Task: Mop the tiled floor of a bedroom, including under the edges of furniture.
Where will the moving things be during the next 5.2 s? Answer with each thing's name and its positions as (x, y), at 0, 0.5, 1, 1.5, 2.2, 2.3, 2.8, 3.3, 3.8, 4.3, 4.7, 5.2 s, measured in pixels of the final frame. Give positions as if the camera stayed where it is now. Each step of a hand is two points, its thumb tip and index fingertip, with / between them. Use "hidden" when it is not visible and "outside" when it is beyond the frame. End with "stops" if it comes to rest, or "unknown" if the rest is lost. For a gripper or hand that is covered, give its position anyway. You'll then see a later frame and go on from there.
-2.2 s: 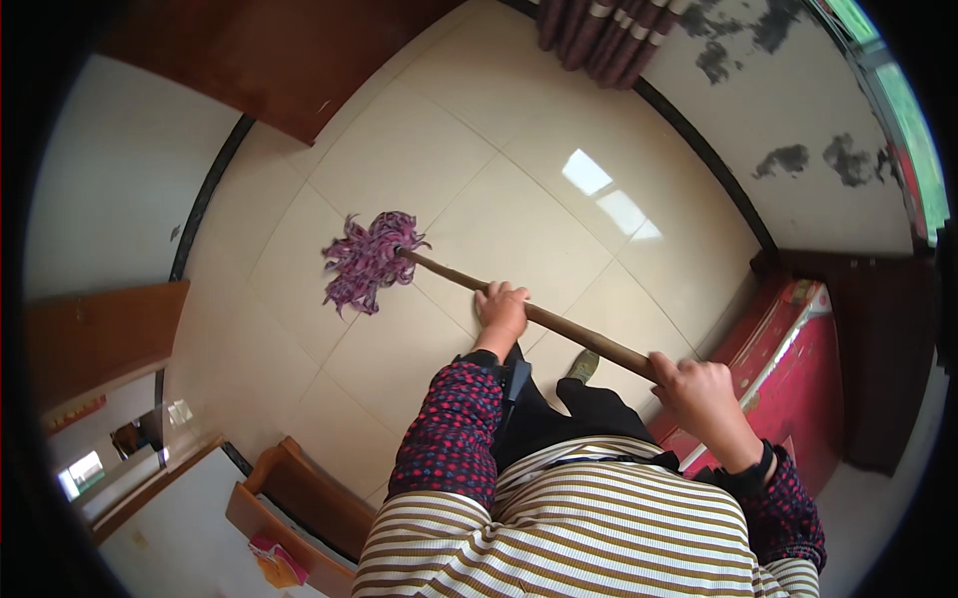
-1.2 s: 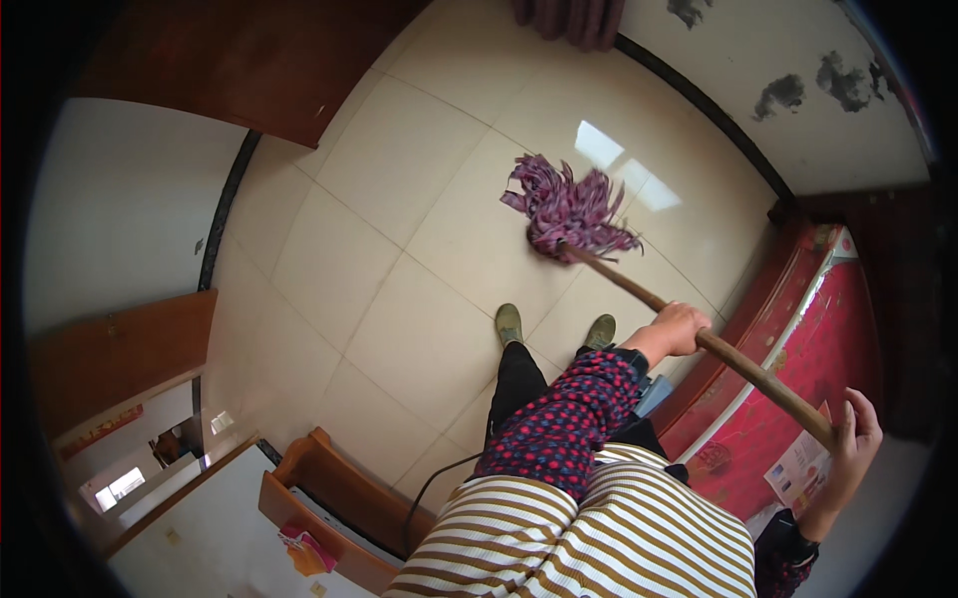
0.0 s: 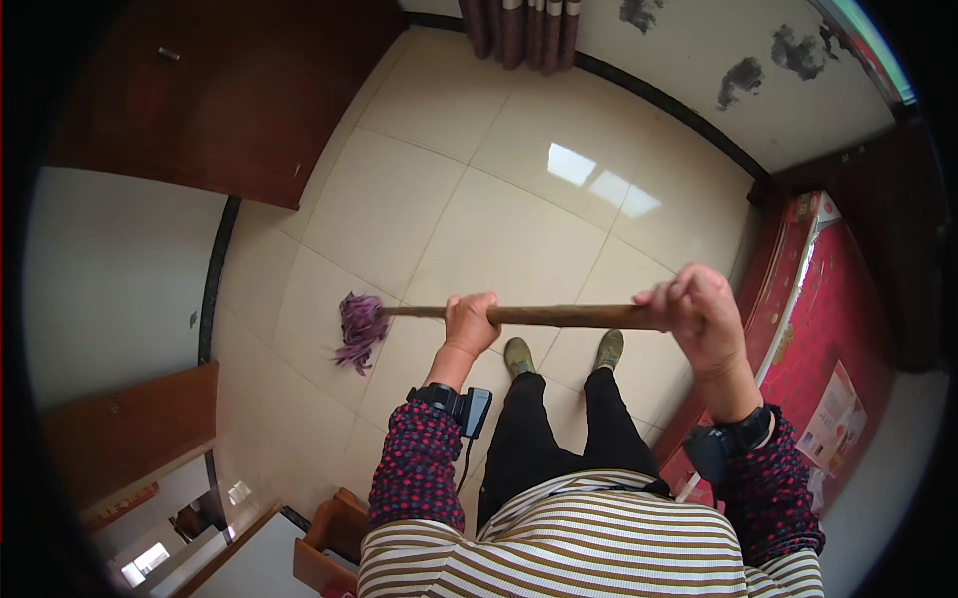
purple rag mop with wooden handle: (364, 323) (563, 191) (691, 216) (551, 369) (389, 461) (393, 469) (550, 430) (734, 377) (709, 433) (529, 495) (432, 485) (445, 516)
left hand: (493, 317)/(492, 312) (644, 260)/(656, 248) (740, 319)/(747, 312) (657, 412)/(651, 399) (525, 476)/(521, 469) (538, 483)/(535, 475) (619, 459)/(621, 454) (742, 467)/(748, 462) (735, 498)/(737, 491) (601, 515)/(592, 503) (514, 513)/(511, 504) (594, 555)/(592, 545)
right hand: (685, 279)/(666, 293) (828, 318)/(814, 353) (904, 356)/(889, 379) (799, 390)/(799, 401) (628, 474)/(636, 472) (649, 476)/(654, 478) (719, 514)/(715, 514) (789, 549)/(785, 548) (827, 544)/(824, 544) (691, 542)/(693, 541) (589, 538)/(593, 535) (669, 594)/(677, 589)

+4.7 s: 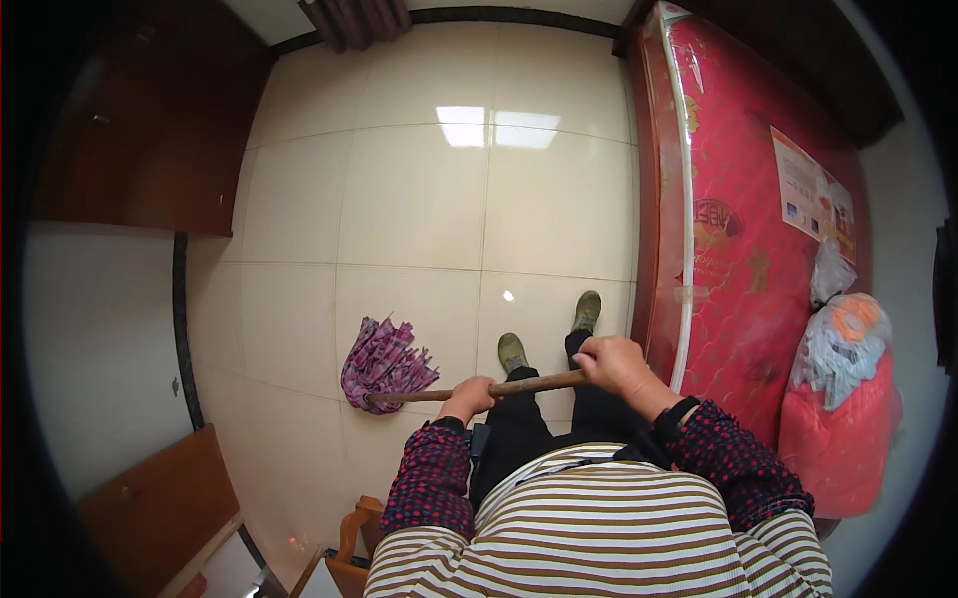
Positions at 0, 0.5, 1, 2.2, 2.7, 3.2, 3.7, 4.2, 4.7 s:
purple rag mop with wooden handle: (382, 371) (391, 384) (432, 368) (384, 418) (434, 401) (327, 476) (281, 501) (340, 497) (389, 473)
left hand: (504, 397)/(497, 391) (613, 395)/(606, 387) (655, 414)/(654, 404) (630, 382)/(618, 369) (686, 360)/(672, 345) (439, 420)/(429, 417) (465, 530)/(458, 530) (536, 389)/(518, 375) (614, 337)/(586, 330)
right hand: (582, 355)/(587, 354) (732, 369)/(736, 355) (737, 444)/(733, 416) (743, 396)/(726, 379) (782, 355)/(766, 348) (490, 469)/(456, 456) (376, 460)/(356, 449) (567, 411)/(523, 416) (652, 343)/(623, 357)

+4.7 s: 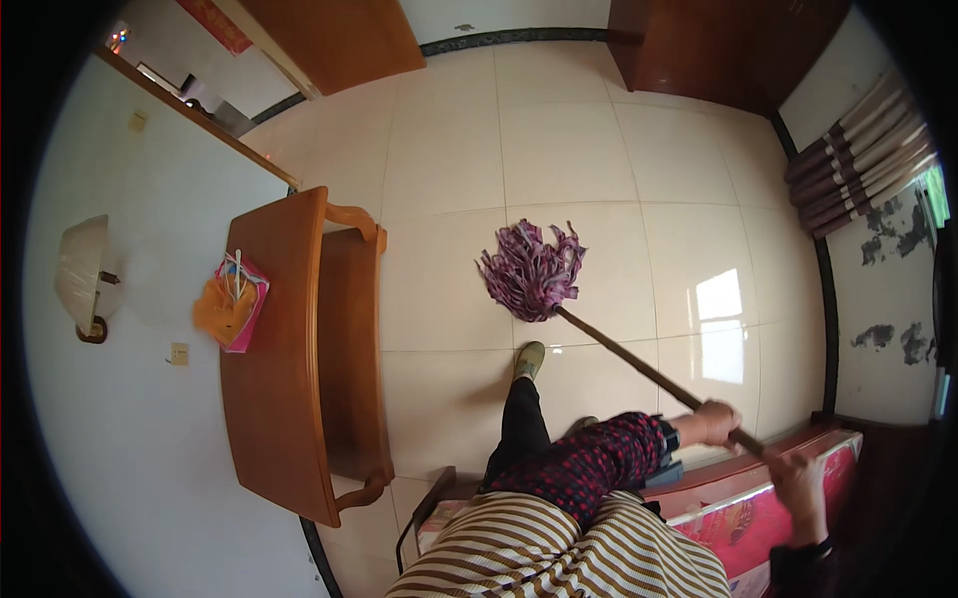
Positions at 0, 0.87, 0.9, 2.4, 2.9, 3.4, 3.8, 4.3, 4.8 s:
purple rag mop with wooden handle: (534, 275) (371, 160) (367, 160) (340, 142) (281, 150) (277, 158) (311, 157) (402, 151) (367, 124)
left hand: (729, 453)/(723, 432) (470, 231)/(468, 216) (465, 221)/(462, 206) (467, 176)/(468, 174) (360, 163)/(364, 157) (360, 192)/(359, 189) (426, 198)/(431, 196) (534, 237)/(546, 239) (467, 191)/(473, 191)
right hand: (778, 465)/(768, 451) (471, 225)/(474, 218) (465, 215)/(468, 210) (493, 151)/(485, 140) (357, 129)/(357, 130) (357, 164)/(358, 160) (450, 162)/(451, 152) (583, 197)/(590, 188) (499, 176)/(499, 156)

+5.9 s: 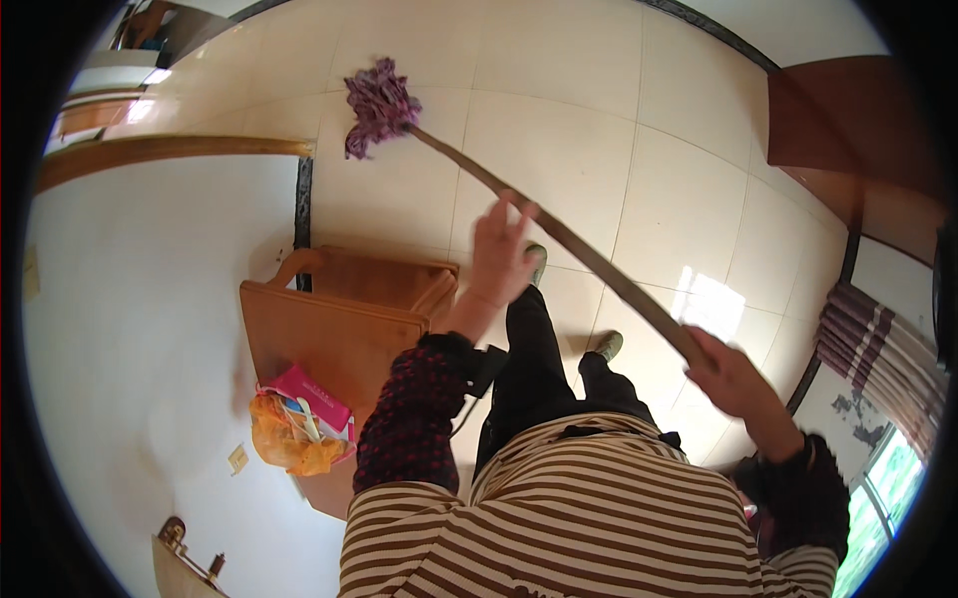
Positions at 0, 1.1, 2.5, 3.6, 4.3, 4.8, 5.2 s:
purple rag mop with wooden handle: (383, 108) (490, 196) (482, 185) (536, 138) (692, 205) (833, 245) (829, 315)
left hand: (534, 258)/(533, 211) (567, 386)/(567, 375) (547, 322)/(552, 319) (575, 301)/(574, 291) (633, 404)/(634, 393) (716, 353)/(713, 352) (733, 379)/(735, 384)
right hand: (686, 373)/(686, 326) (648, 481)/(651, 478) (633, 413)/(645, 394) (707, 408)/(708, 408) (662, 492)/(646, 496) (682, 488)/(670, 490) (755, 497)/(758, 498)

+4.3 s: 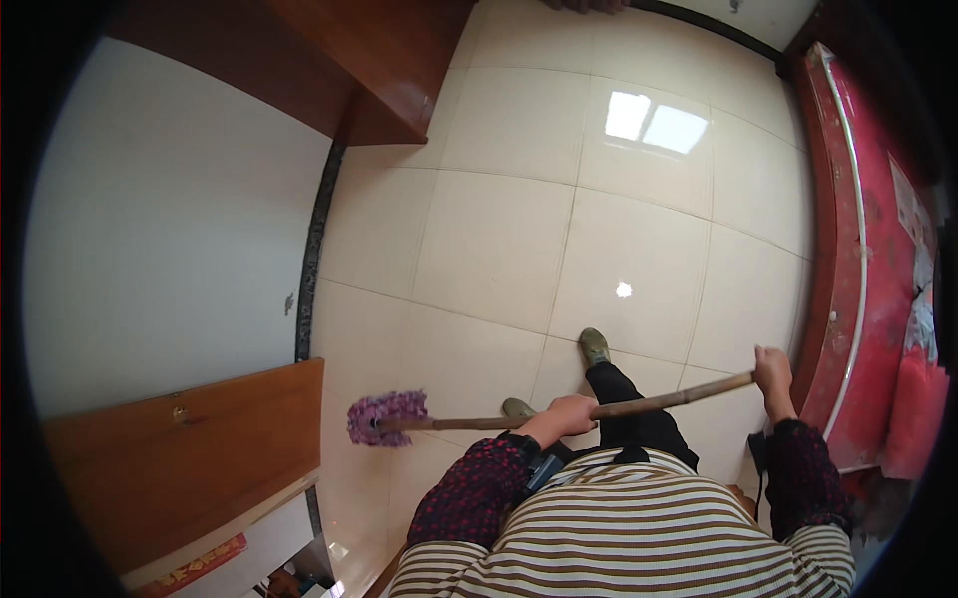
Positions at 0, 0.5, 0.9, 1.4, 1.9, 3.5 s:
purple rag mop with wooden handle: (385, 419) (390, 201) (457, 190) (466, 246) (409, 307) (413, 394)
left hand: (595, 425)/(590, 415) (561, 312)/(564, 310) (596, 278)/(603, 274) (635, 296)/(627, 287) (552, 313)/(544, 311) (434, 357)/(420, 369)
right hand: (758, 347)/(760, 365) (727, 365)/(727, 378) (713, 331)/(715, 328) (789, 270)/(782, 251) (657, 234)/(658, 222) unknown

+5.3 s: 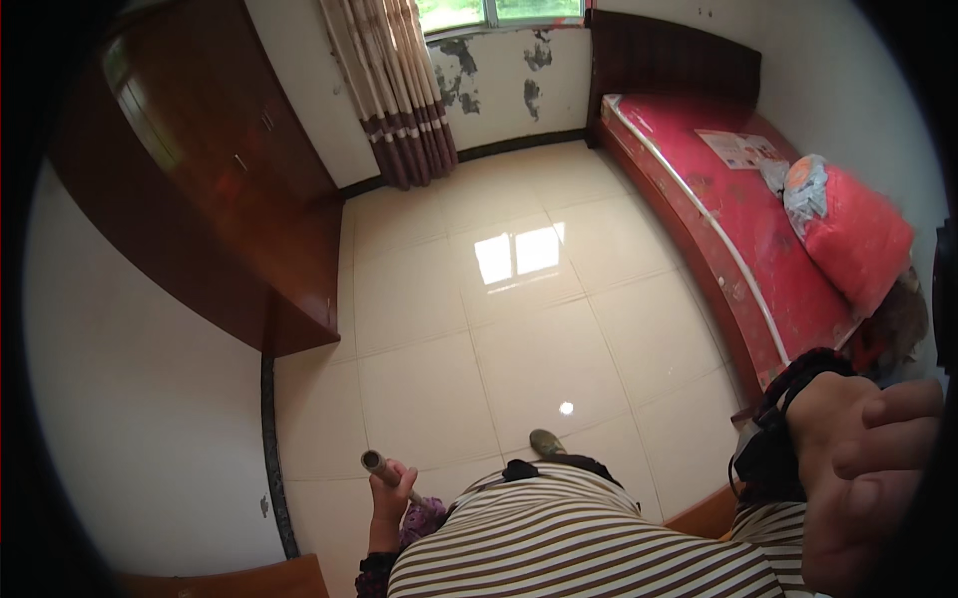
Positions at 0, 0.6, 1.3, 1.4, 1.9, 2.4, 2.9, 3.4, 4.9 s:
purple rag mop with wooden handle: (410, 499) (412, 490) (405, 486) (406, 485) (405, 483) (412, 489) (423, 485) (390, 487) (313, 458)
left hand: (414, 472)/(403, 481) (420, 468)/(409, 474) (417, 465)/(407, 472) (418, 464)/(408, 471) (417, 465)/(408, 472) (422, 465)/(413, 473) (430, 461)/(422, 470) (455, 438)/(447, 437) (418, 377)/(418, 386)

